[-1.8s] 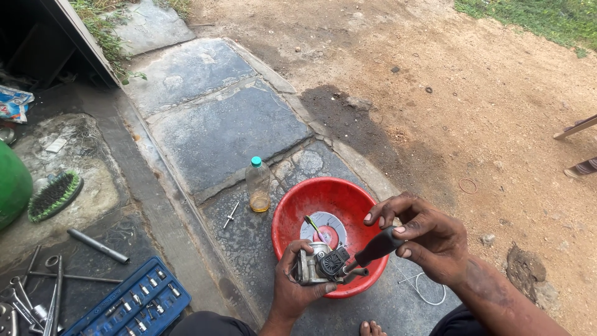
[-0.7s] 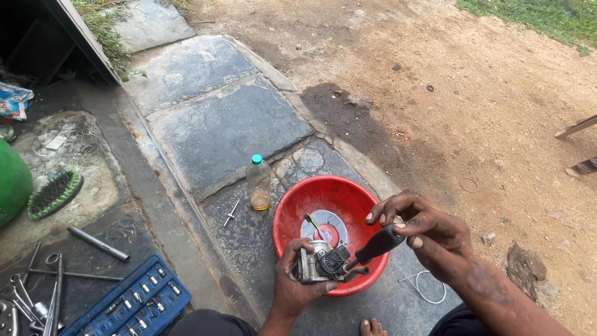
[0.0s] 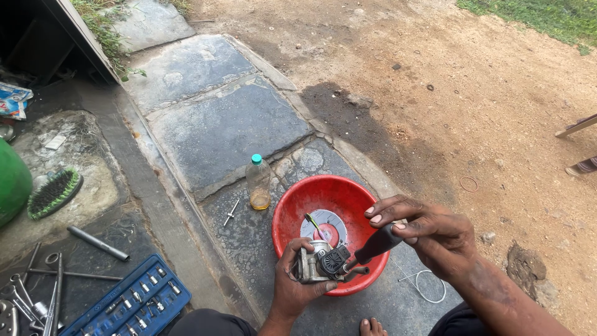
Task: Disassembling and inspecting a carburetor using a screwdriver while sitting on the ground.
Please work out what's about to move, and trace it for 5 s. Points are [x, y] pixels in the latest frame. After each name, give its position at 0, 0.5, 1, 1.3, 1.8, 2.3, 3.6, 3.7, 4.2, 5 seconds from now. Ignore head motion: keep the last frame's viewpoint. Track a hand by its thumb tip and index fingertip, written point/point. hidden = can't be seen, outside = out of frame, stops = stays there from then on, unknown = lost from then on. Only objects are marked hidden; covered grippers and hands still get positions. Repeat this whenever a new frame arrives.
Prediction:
right hand: [409, 238]/[397, 235] [411, 236]/[400, 232] [411, 240]/[401, 233] [410, 242]/[401, 232] [404, 247]/[401, 233] [404, 250]/[401, 233] [409, 242]/[399, 233] [409, 242]/[399, 233] [409, 244]/[398, 232] [407, 249]/[399, 234]

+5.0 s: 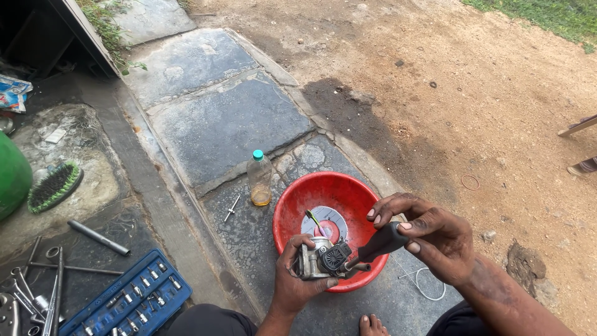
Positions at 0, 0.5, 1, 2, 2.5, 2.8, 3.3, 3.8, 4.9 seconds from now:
right hand: [408, 247]/[401, 232] [405, 250]/[400, 232] [402, 248]/[398, 227] [407, 242]/[401, 228] [405, 242]/[400, 226] [407, 241]/[401, 222] [407, 241]/[399, 213] [406, 243]/[385, 218] [404, 234]/[384, 212]

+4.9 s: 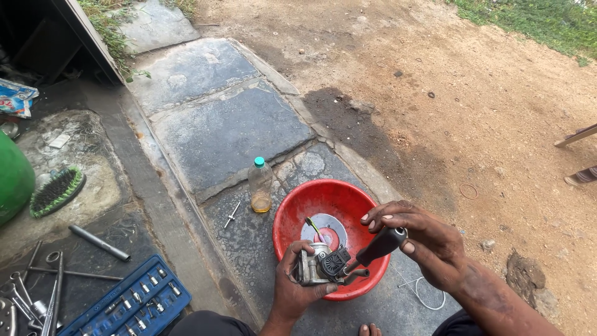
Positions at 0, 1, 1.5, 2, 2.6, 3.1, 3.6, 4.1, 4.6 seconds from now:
metal carburetor with black sensor: [321, 265] [321, 264] [319, 267] [321, 267] [322, 268] [320, 262] [322, 260] [323, 260] [302, 250]
black-handled screwdriver: [376, 248] [377, 249] [374, 250] [375, 250] [377, 256] [373, 250] [374, 248] [379, 250] [366, 225]
left hand: [335, 288]/[314, 252] [334, 287]/[312, 251] [334, 289]/[312, 253] [335, 289]/[313, 252] [336, 291]/[314, 254] [334, 288]/[312, 250] [335, 286]/[313, 249] [337, 286]/[314, 248] [307, 271]/[293, 238]
right hand: [406, 243]/[385, 221] [398, 254]/[386, 230] [397, 251]/[385, 229] [408, 242]/[389, 225] [403, 258]/[392, 234] [412, 242]/[392, 227] [409, 252]/[398, 230] [406, 263]/[412, 234] [384, 227]/[374, 215]

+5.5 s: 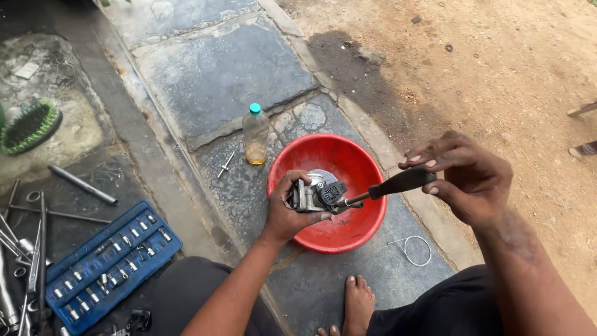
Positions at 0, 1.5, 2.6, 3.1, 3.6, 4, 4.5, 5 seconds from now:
right hand: [425, 190]/[426, 172] [444, 187]/[429, 168] [430, 191]/[423, 166] [432, 208]/[430, 173] [429, 188]/[425, 170] [427, 196]/[421, 168] [430, 201]/[423, 181] [433, 193]/[426, 170]

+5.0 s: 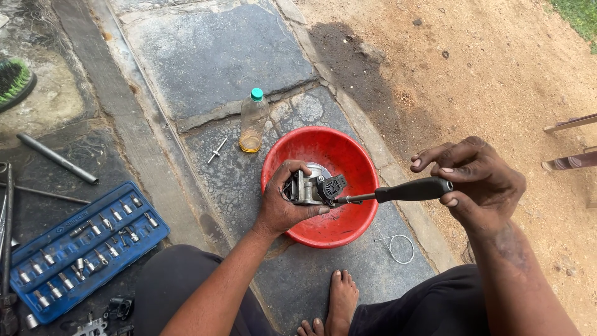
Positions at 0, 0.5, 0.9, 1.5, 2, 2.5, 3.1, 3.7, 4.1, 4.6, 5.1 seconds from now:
right hand: [448, 197]/[443, 174] [444, 189]/[442, 169] [441, 194]/[443, 172] [437, 196]/[439, 171] [437, 188]/[431, 165] [453, 187]/[434, 159] [439, 186]/[427, 161] [438, 190]/[437, 169] [433, 193]/[435, 170] [436, 212]/[441, 178] [425, 199]/[426, 174]

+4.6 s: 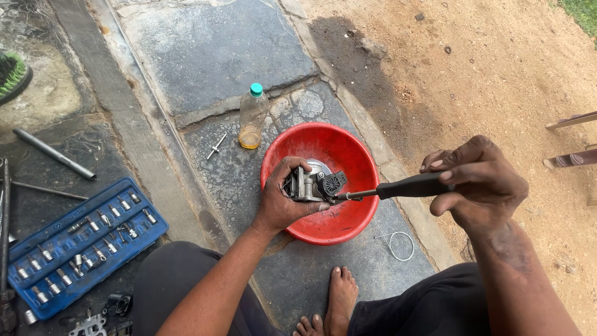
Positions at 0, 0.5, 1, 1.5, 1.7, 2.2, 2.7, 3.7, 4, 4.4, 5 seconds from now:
metal carburetor with black sensor: [315, 186] [312, 185] [311, 186] [315, 183] [314, 183] [315, 182] [303, 187] [291, 167] [287, 159] [293, 158] [297, 162]
black-handled screwdriver: [398, 189] [391, 189] [390, 188] [394, 176] [394, 175] [406, 175] [460, 159] [398, 182] [385, 188] [375, 191] [348, 231]
left hand: [330, 211]/[308, 171] [327, 212]/[306, 171] [327, 210]/[307, 171] [327, 207]/[307, 169] [328, 205]/[307, 171] [329, 204]/[308, 170] [295, 190]/[304, 159] [260, 149]/[296, 150] [246, 149]/[286, 140] [241, 150]/[276, 140] [318, 184]/[262, 137]
right hand: [441, 210]/[446, 175] [429, 197]/[431, 172] [419, 197]/[421, 170] [421, 181]/[422, 160] [427, 179]/[427, 156] [399, 191]/[408, 147] [484, 166]/[484, 128] [401, 191]/[391, 150] [387, 201]/[374, 162] [376, 201]/[364, 165] [347, 248]/[333, 228]

